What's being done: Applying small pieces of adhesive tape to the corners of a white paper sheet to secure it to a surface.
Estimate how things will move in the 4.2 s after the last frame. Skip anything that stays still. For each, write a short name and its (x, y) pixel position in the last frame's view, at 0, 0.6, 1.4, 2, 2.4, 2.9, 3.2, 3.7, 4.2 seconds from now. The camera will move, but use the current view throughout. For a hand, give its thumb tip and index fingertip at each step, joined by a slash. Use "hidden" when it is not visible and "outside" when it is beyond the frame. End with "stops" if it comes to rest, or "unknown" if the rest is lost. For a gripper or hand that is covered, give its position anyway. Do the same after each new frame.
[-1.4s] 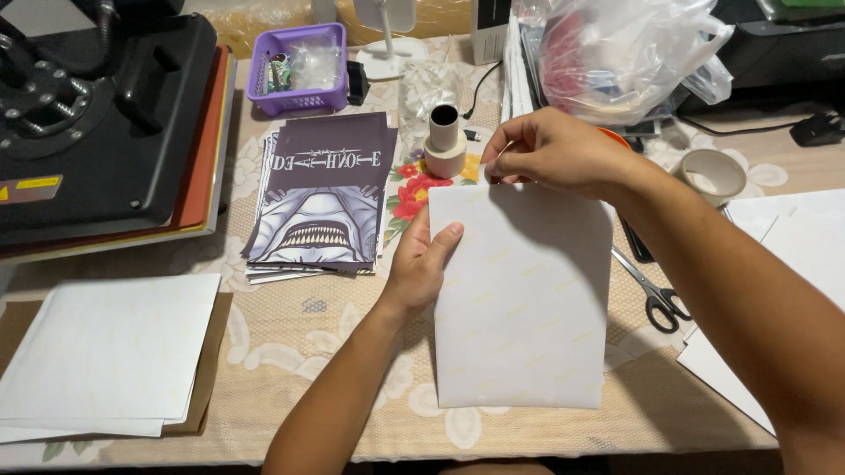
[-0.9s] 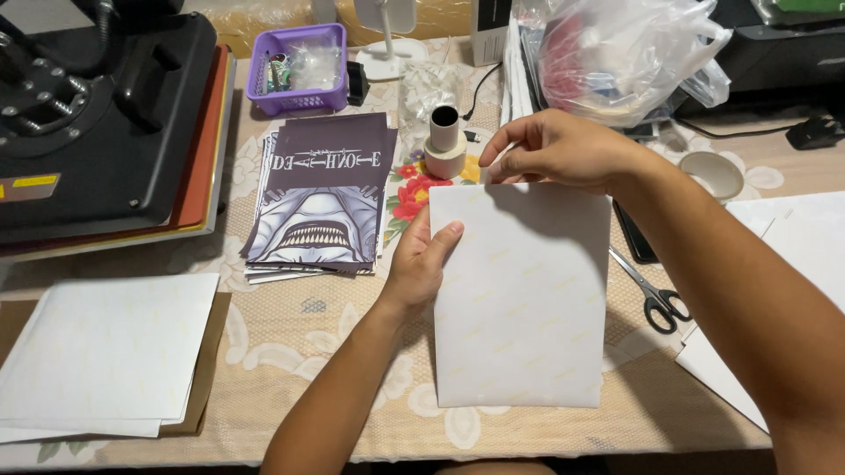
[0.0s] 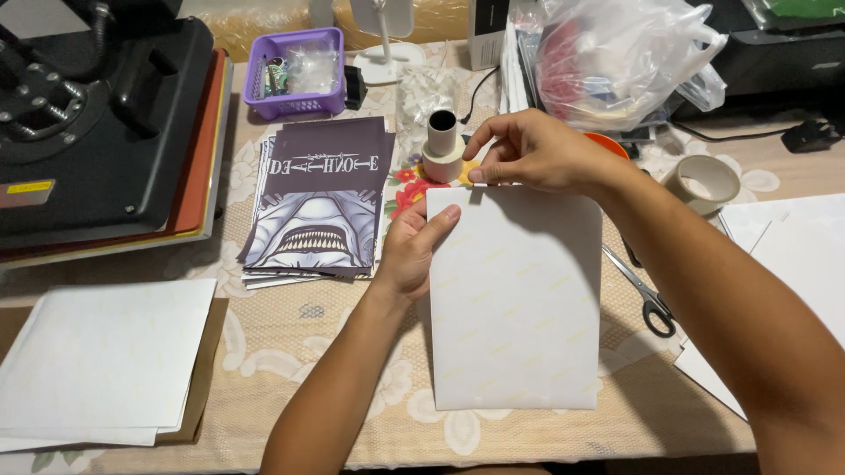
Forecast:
white paper sheet with faint yellow marks: (515, 298) (517, 299) (518, 300) (521, 297) (512, 278) (460, 187) (461, 190) (471, 242) (353, 262)
left hand: (461, 205)/(463, 199) (463, 205)/(464, 201) (461, 204)/(462, 204) (466, 202)/(468, 201) (455, 200)/(453, 172) (349, 144)/(349, 142) (348, 191)/(332, 185) (348, 280)/(338, 309) (193, 388)/(215, 318)
right hand: (471, 184)/(463, 165) (484, 212)/(472, 180) (479, 208)/(465, 184) (478, 210)/(469, 179) (511, 147)/(508, 126) (560, 257)/(564, 237) (577, 235)/(592, 204) (593, 223)/(611, 188) (477, 269)/(480, 255)

